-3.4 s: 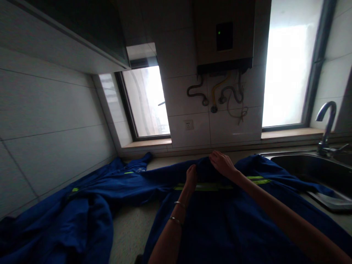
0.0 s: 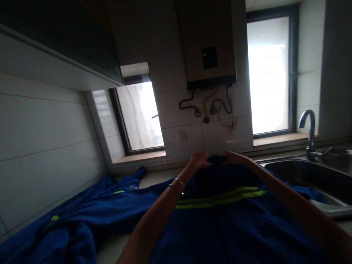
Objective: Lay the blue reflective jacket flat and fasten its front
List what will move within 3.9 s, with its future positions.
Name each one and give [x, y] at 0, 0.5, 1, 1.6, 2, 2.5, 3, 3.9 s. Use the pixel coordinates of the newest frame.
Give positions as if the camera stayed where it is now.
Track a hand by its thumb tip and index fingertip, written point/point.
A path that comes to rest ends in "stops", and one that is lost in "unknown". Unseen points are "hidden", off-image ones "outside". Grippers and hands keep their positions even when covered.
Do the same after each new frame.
blue jacket with reflective stripes: [223, 216] [216, 208] [218, 213] [217, 215] [217, 216] [216, 217] [215, 216] [215, 213]
right hand: [224, 167]/[222, 164] [214, 159]/[212, 150] [210, 178]/[211, 172] [219, 172]/[217, 170] [221, 170]/[219, 167] [223, 173]/[219, 168] [206, 172]/[208, 169] unknown

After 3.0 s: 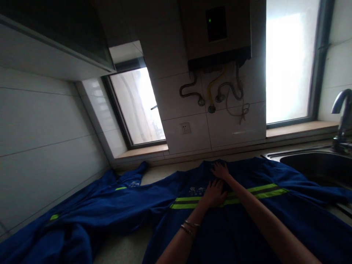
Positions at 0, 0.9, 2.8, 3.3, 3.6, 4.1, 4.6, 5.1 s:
blue jacket with reflective stripes: [224, 216] [224, 215] [229, 232] [227, 221] [222, 215] [222, 221] [225, 226] [225, 226]
left hand: [228, 192]/[226, 182] [223, 187]/[223, 182] [197, 197]/[189, 187] unknown

